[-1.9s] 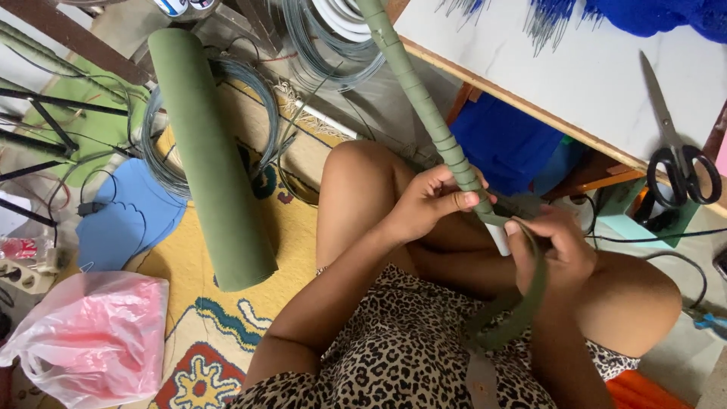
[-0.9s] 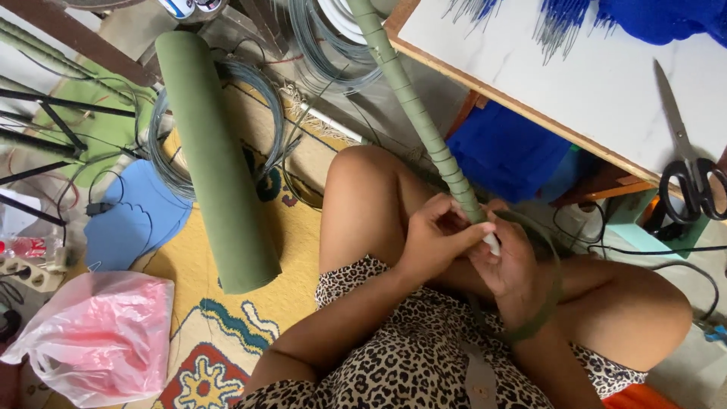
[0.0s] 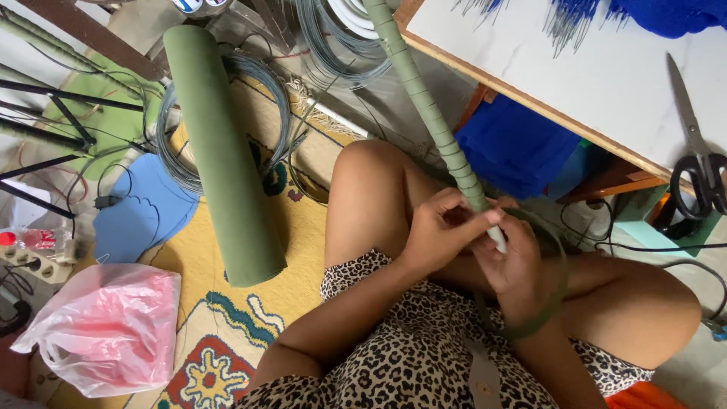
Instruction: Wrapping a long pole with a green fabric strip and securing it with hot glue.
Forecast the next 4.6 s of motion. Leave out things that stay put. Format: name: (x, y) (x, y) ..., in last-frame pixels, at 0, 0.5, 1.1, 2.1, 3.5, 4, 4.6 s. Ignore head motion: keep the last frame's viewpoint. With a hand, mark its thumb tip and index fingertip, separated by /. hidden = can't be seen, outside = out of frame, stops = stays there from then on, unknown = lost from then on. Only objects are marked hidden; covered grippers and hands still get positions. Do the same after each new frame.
long green-wrapped pole: (429, 114) (443, 116) (447, 111) (442, 97) (450, 112) stops
green fabric strip: (562, 273) (538, 277) (506, 160) (521, 163) (511, 160) stops
orange hot glue gun: hidden hidden hidden outside (613, 243) (610, 248) (616, 255)
left hand: (496, 218)/(485, 218) (507, 230)/(506, 215) (498, 217)/(504, 201) (505, 213)/(510, 194) stops
right hand: (499, 202)/(492, 222) (494, 218)/(484, 218) (615, 248)/(593, 243) outside (594, 263)/(592, 258) (591, 266)/(608, 252) (600, 274)/(613, 259)

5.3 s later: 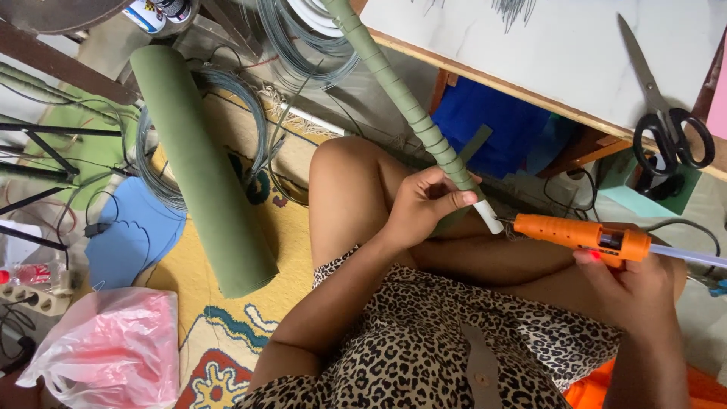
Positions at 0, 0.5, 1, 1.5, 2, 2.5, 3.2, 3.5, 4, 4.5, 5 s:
long green-wrapped pole: (410, 110) (409, 109) (408, 110) (404, 108) (364, 65) (399, 92) (407, 97) (403, 98) (403, 102) (408, 106) (411, 105)
green fabric strip: (473, 145) (472, 146) (471, 146) (472, 150) (477, 155) (478, 149) (471, 281) (505, 286) (557, 251) (534, 236) (452, 223)
orange hot glue gun: (587, 236) (589, 240) (584, 241) (580, 225) outside outside stops
left hand: (473, 201)/(476, 184) (470, 200)/(474, 183) (468, 199)/(471, 186) (466, 203)/(464, 195) (466, 204)/(470, 187) (475, 198)/(479, 181) stops
right hand: (579, 253)/(602, 236) (580, 255)/(601, 241) (579, 257)/(599, 236) (578, 246)/(595, 230) outside (632, 164)/(685, 133) (477, 221)/(460, 223) (502, 218)/(493, 216) (502, 190)/(511, 185) (467, 213)/(470, 210) (422, 259)/(413, 293)

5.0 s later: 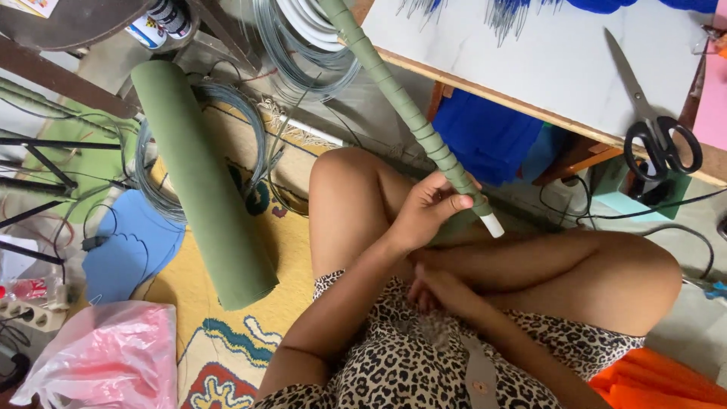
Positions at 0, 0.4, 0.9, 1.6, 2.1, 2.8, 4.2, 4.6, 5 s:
green fabric strip: (452, 229) (460, 226) (479, 287) (554, 284) (573, 242) (458, 230) (583, 176) (591, 163) (582, 160)
left hand: (473, 202)/(476, 186) (476, 195)/(473, 185) (482, 194)/(477, 186) (473, 201)/(474, 186) (471, 203)/(471, 190) (472, 194)/(471, 182) (470, 207)/(472, 194) (469, 211)/(477, 196) (498, 235)/(481, 211)
right hand: (422, 265)/(414, 299) (463, 243)/(449, 244) (474, 240)/(478, 235) (541, 232)/(555, 243) (477, 215)/(474, 212) (441, 268)/(447, 257) (491, 208)/(490, 226) (495, 210)/(487, 229) (493, 211)/(483, 225)

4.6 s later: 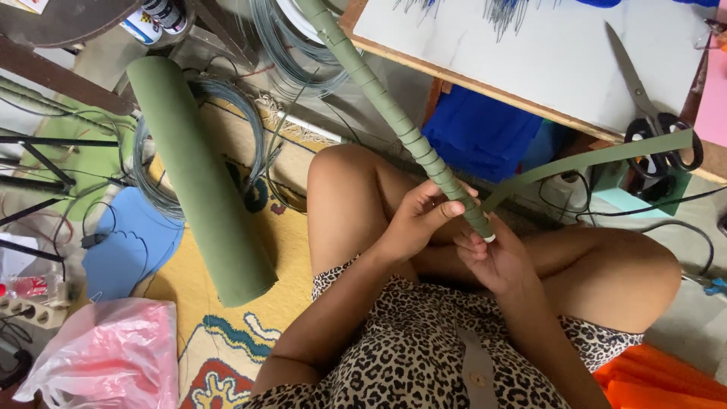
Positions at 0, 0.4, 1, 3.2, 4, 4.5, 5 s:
long green-wrapped pole: (396, 117) (394, 116) (384, 122) (374, 83) (404, 111) stops
green fabric strip: (585, 160) (576, 157) (556, 159) hidden hidden hidden hidden
orange hot glue gun: (721, 36) hidden hidden outside (614, 241) (588, 254) (587, 254)
left hand: (463, 209)/(471, 194) (492, 233)/(476, 208) (459, 205)/(460, 221) (485, 224)/(490, 209) stops
right hand: (490, 208)/(482, 226) (488, 209)/(479, 223) (472, 214)/(472, 236) outside (607, 259)/(616, 238) (577, 267)/(597, 248) (575, 267)/(598, 249)

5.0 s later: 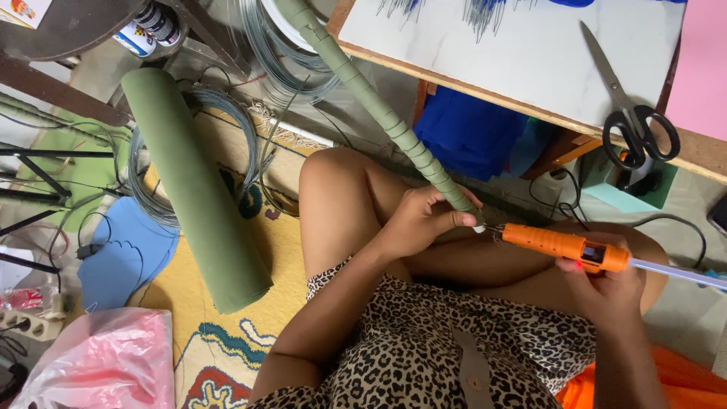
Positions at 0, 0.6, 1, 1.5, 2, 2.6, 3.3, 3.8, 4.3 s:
long green-wrapped pole: (383, 114) (386, 115) (387, 115) (388, 117) (388, 118) (389, 118) (392, 118) (389, 113) (369, 98)
orange hot glue gun: (571, 248) (570, 247) (571, 246) (574, 232) (576, 234) (568, 254) (539, 288) (581, 271) outside
right hand: (561, 261)/(583, 242) (561, 261)/(586, 239) (566, 257)/(589, 241) (570, 247)/(583, 236) (573, 252)/(580, 233) (566, 266)/(584, 242) (561, 277)/(567, 267) (590, 277)/(606, 253) outside

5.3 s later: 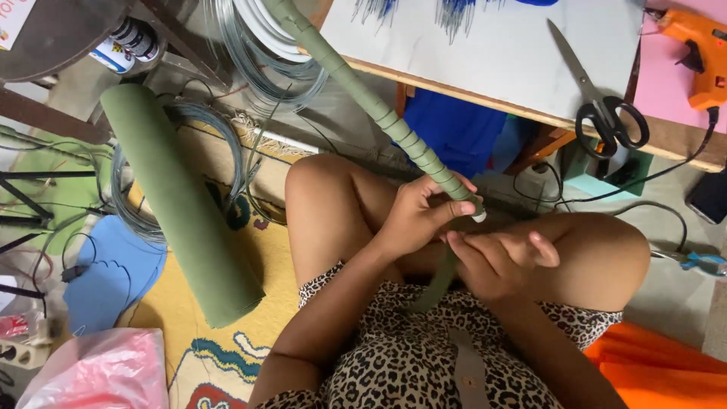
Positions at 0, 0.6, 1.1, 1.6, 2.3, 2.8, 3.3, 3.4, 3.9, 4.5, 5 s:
long green-wrapped pole: (377, 110) (368, 109) (374, 113) (374, 113) (376, 113) (375, 114) (375, 114) (375, 115) (387, 113) (408, 107) (399, 107)
green fabric strip: (441, 276) (483, 285) (534, 280) (584, 204) (562, 137) (566, 150) (568, 167) (559, 179) hidden hidden (450, 282)
left hand: (474, 211)/(473, 192) (468, 215)/(470, 196) (467, 214)/(467, 196) (469, 218)/(469, 197) (466, 218)/(471, 196) (466, 217)/(471, 195) (466, 217)/(471, 196) (467, 217)/(471, 196) (469, 215)/(474, 196) (484, 191)/(482, 174) (483, 194)/(481, 177)
right hand: (458, 229)/(447, 236) (475, 238)/(479, 241) (494, 217)/(503, 213) (492, 205)/(499, 197) (488, 204)/(495, 174) (492, 204)/(501, 180) (488, 202)/(484, 192) (483, 202)/(477, 199) (470, 219)/(464, 233) (490, 219)/(473, 217) (477, 224)/(475, 224)

